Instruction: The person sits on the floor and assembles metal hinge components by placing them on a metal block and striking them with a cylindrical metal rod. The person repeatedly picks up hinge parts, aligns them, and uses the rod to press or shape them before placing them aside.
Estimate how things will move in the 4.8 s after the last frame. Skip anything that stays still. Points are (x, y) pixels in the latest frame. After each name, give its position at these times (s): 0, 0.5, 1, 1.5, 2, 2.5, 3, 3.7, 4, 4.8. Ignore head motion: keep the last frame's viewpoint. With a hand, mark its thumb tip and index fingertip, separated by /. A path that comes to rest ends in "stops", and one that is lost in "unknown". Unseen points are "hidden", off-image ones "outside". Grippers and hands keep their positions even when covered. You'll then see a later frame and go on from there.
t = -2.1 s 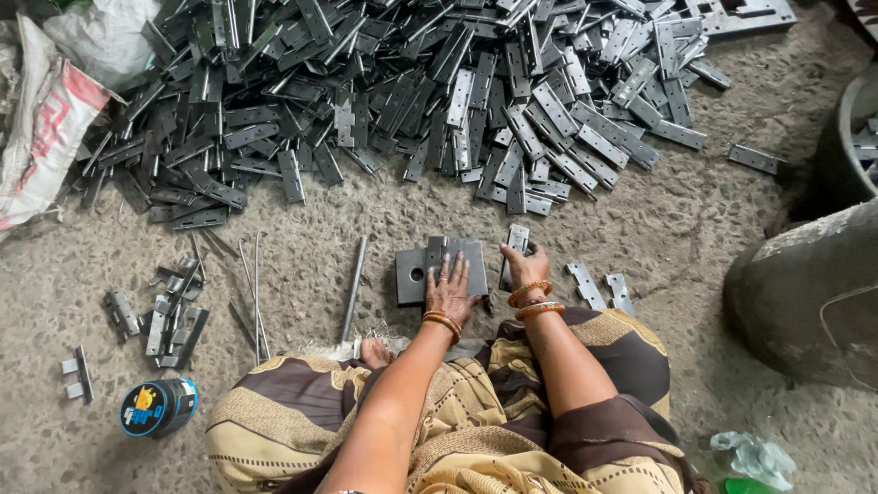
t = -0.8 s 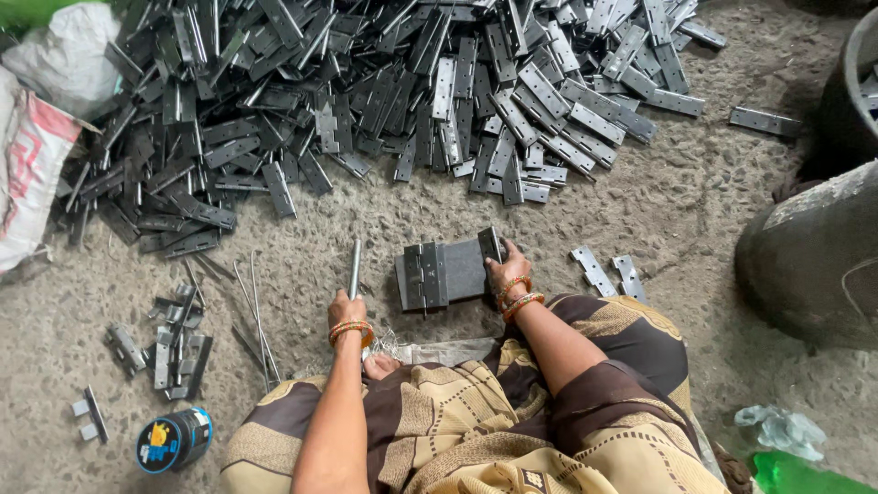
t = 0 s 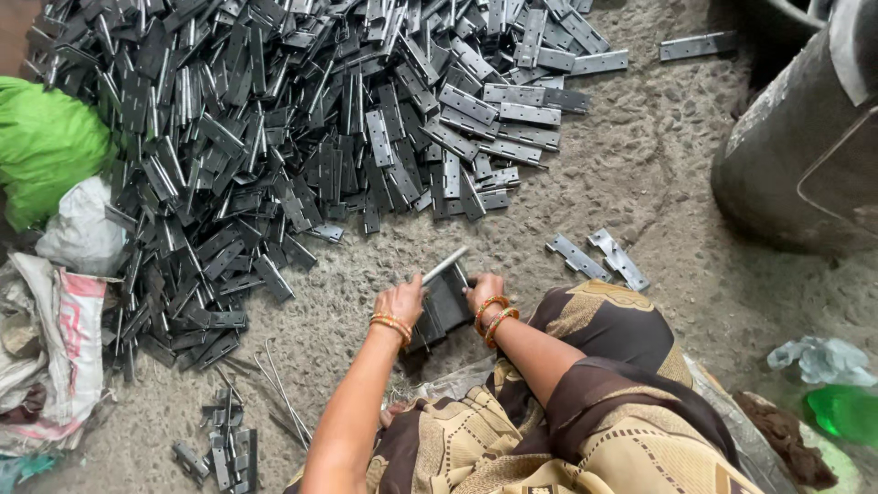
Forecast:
cylindrical metal rod: (440, 268) (476, 253) (388, 323) (399, 348) (391, 329) (360, 275) (451, 298) (399, 314) (415, 321) (396, 324)
dark metal hinge: (461, 279) (466, 284) (438, 292) (451, 278) (417, 311) (439, 300) (439, 300) (437, 303) (439, 316) (425, 303)
left hand: (424, 289)/(417, 277) (453, 283)/(449, 266) (380, 351)/(376, 348) (392, 372)/(388, 374) (386, 355)/(384, 353) (369, 325)/(366, 314) (456, 334)/(450, 345) (404, 352)/(400, 356) (414, 355)/(409, 364) (400, 355)/(401, 359)
right hand: (468, 286)/(469, 277) (468, 291)/(471, 279) (445, 312)/(463, 278) (458, 275)/(463, 270) (441, 320)/(439, 293) (467, 259)/(472, 254) (482, 250)/(494, 248) (462, 300)/(479, 285) (463, 306)/(484, 295) (448, 288)/(454, 282)

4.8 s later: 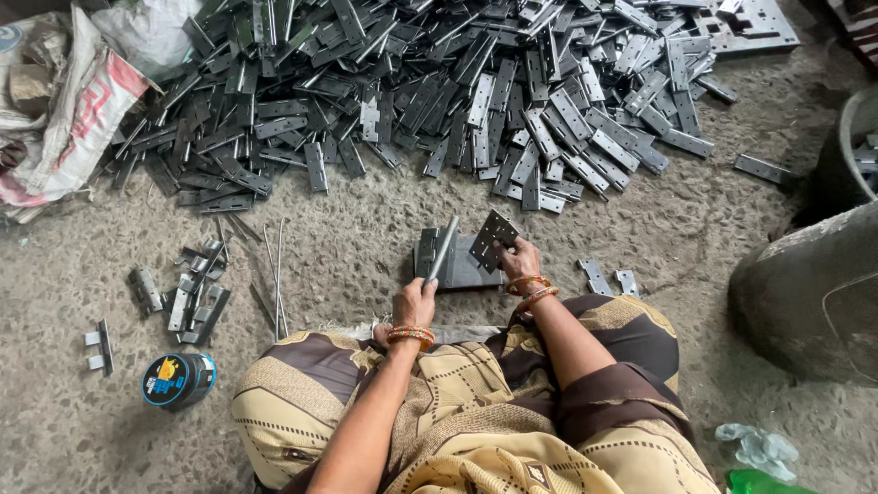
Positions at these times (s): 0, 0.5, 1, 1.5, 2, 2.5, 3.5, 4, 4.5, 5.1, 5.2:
cylindrical metal rod: (442, 252) (417, 54) (488, 230) (243, 145) (469, 234) (442, 196) (444, 255) (377, 243) (384, 262) stops
dark metal hinge: (494, 240) (495, 238) (498, 245) (491, 241) (491, 250) (485, 241) (500, 257) (734, 161) hidden hidden hidden
dark metal hinge: (432, 255) (432, 255) (432, 255) (432, 255) (432, 255) (432, 255) (432, 255) (432, 255) (442, 249) (469, 255) (490, 257)
left hand: (433, 280)/(427, 286) (408, 171)/(415, 154) (471, 261)/(464, 259) (329, 187)/(314, 135) (453, 267)/(442, 272) (440, 245)/(439, 237) (432, 284)/(419, 293) (371, 273)/(363, 276) (454, 273)/(424, 252) (480, 285)/(458, 259) (489, 292)/(472, 261)
right hand: (494, 246)/(499, 245) (489, 249)/(494, 244) (487, 252)/(484, 236) (484, 254)/(482, 238) (485, 254)/(483, 242) (483, 253)/(482, 241) (510, 257)/(519, 251) (742, 178)/(746, 178) (827, 193)/(853, 191) (492, 254)/(514, 266) (489, 257)/(509, 270)

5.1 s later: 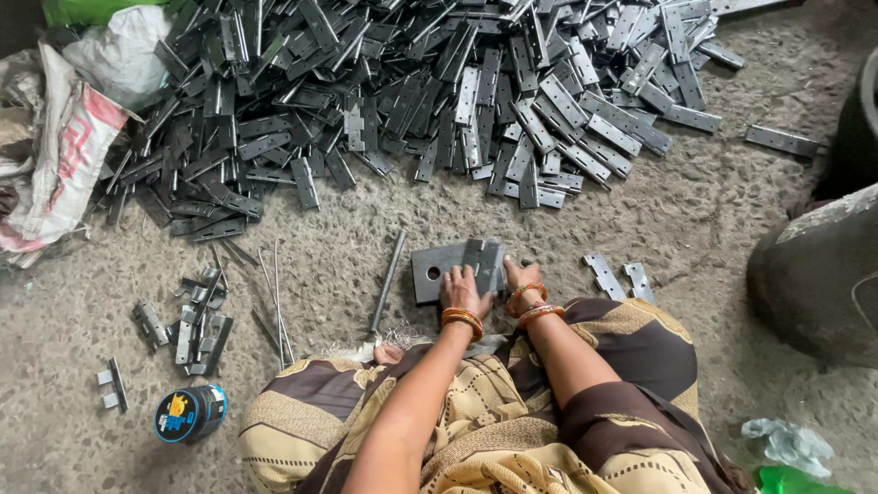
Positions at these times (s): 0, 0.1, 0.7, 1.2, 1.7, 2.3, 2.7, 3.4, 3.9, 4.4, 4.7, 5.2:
cylindrical metal rod: (387, 281) (387, 281) (387, 281) (387, 281) (392, 277) (407, 256) (217, 239) (326, 108) (482, 257) (210, 336) (469, 250) (389, 212)
dark metal hinge: (480, 265) (502, 265) (490, 260) (475, 264) (475, 261) (466, 260) (462, 258) (458, 259) (464, 263) stops
left hand: (493, 296)/(469, 270) (503, 302)/(484, 271) (479, 283)/(468, 266) (460, 282)/(453, 252) (378, 304)/(369, 299) (400, 275)/(392, 285) (286, 258)/(272, 218) (368, 244)/(369, 222) (463, 291)/(458, 287) (345, 308)/(347, 283) (454, 290)/(447, 291) (432, 269)/(431, 256)
right hand: (505, 259)/(530, 268) (502, 262)/(525, 274) (487, 266)/(493, 258) (467, 274)/(467, 255) (467, 268)/(468, 252) (467, 269)/(471, 249) (465, 269)/(469, 250) (464, 272)/(463, 253) (468, 267)/(467, 249) stops

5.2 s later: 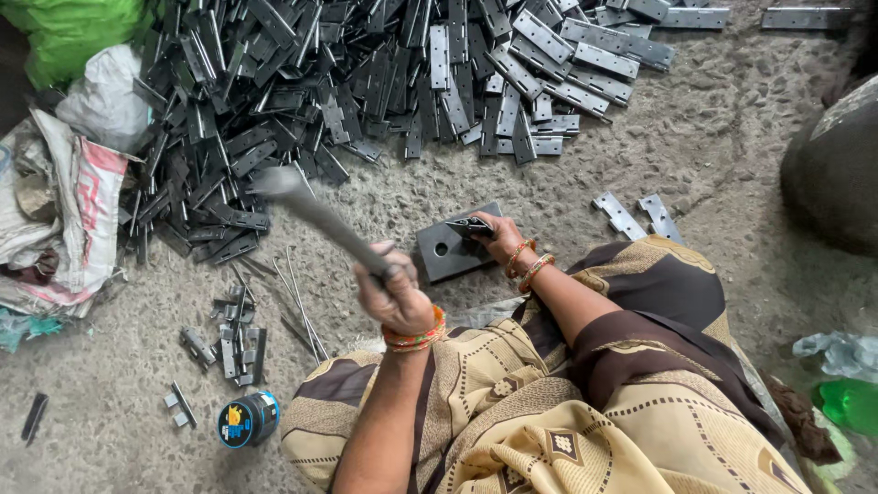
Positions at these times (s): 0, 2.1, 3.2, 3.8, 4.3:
cylindrical metal rod: (329, 226) (304, 389) (277, 302) (278, 168) (278, 168)
notched metal hinge leaf: (333, 119) (333, 119) (333, 119) (329, 117) (348, 157)
left hand: (402, 266)/(402, 250) (415, 275)/(420, 276) (422, 245)/(424, 245) (339, 141)/(331, 145) (352, 175)/(353, 177)
right hand: (472, 235)/(468, 222) outside (513, 184)/(518, 169) (491, 203)/(493, 193) (485, 210)/(487, 201)

